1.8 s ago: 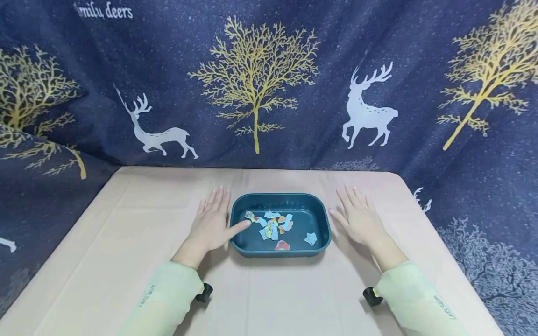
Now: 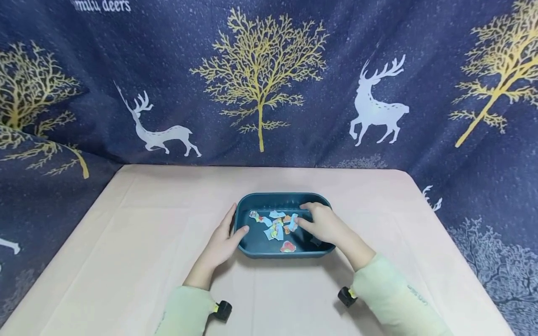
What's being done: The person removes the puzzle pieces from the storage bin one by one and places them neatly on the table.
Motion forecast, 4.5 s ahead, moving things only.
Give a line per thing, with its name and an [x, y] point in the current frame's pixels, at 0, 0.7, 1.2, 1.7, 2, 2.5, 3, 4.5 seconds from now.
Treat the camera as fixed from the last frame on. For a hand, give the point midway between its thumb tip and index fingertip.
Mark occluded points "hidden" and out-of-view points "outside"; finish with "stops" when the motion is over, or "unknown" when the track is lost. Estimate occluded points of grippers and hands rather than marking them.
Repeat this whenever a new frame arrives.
light blue star-shaped puzzle piece: hidden [294, 241] [291, 240] [290, 239] [289, 238] [299, 221] [318, 211] [344, 213]
right hand: [297, 212] [290, 211] [291, 236] [292, 239] [290, 234] [302, 218] [322, 208] [349, 212]

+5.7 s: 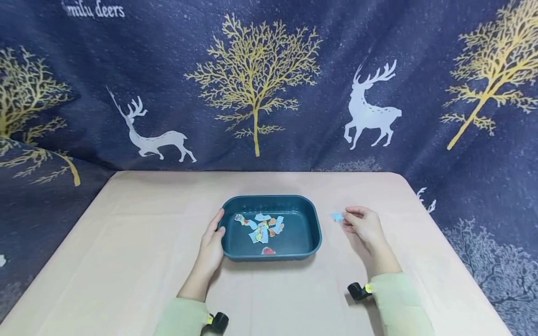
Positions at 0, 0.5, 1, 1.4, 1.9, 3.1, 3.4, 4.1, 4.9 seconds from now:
right hand: [345, 212] [335, 205] [321, 204] [307, 207] [286, 212] [275, 220] [275, 222] [275, 225] [278, 226]

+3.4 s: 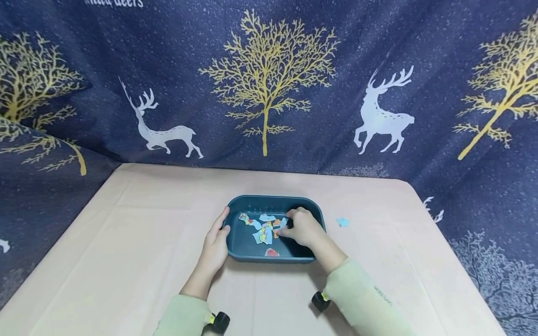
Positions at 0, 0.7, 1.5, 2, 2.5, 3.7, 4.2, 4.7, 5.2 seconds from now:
light blue strip puzzle piece: [283, 223] [284, 224] [286, 225] [286, 226] [290, 224] [326, 219] [348, 213] [363, 216] [362, 222]
right hand: [281, 223] [281, 226] [284, 228] [286, 224] [294, 219] [331, 216] [354, 212] [371, 214] [371, 220]

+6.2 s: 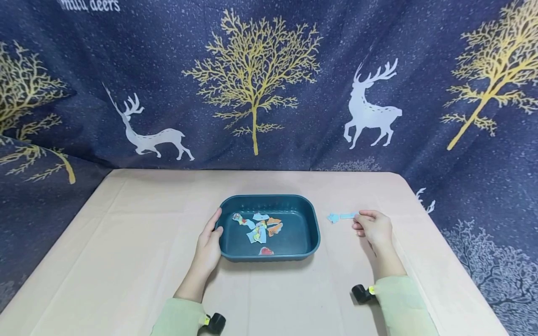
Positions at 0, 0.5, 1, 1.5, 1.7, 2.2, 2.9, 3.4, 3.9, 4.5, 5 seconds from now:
red and yellow puzzle piece: [266, 251] [266, 251] [266, 251] [266, 251] [266, 251] [266, 251] [266, 251] [264, 251] [264, 240] [267, 238] [275, 229]
right hand: [359, 214] [356, 212] [343, 208] [322, 205] [317, 206] [292, 211] [262, 236] [262, 250] [264, 242] [267, 237] [273, 225]

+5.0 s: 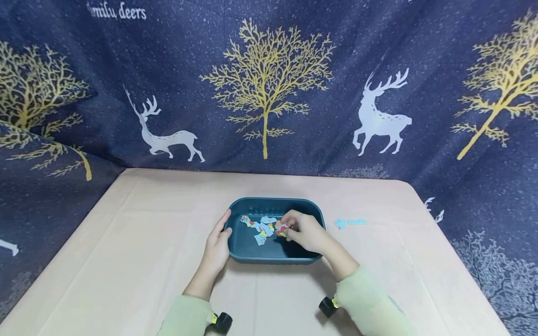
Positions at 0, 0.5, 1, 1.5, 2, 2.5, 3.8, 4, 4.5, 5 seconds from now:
red and yellow puzzle piece: [283, 231] [298, 229] [316, 220] [335, 214] [349, 211] [369, 208] [378, 225] [376, 222] stops
right hand: [282, 228] [296, 227] [317, 218] [338, 210] [353, 205] [371, 204] [383, 220] stops

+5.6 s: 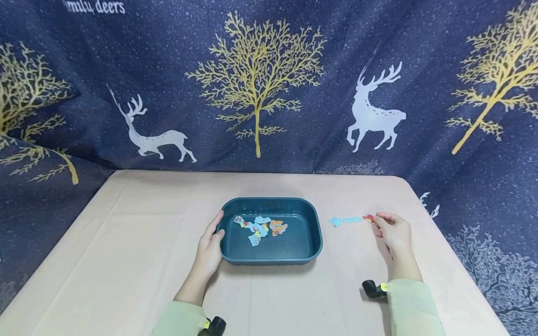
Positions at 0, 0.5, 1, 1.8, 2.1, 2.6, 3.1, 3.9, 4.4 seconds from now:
right hand: [377, 215] [381, 211] [375, 204] [316, 204] [290, 211] [273, 223] [277, 232] [277, 239] [274, 231]

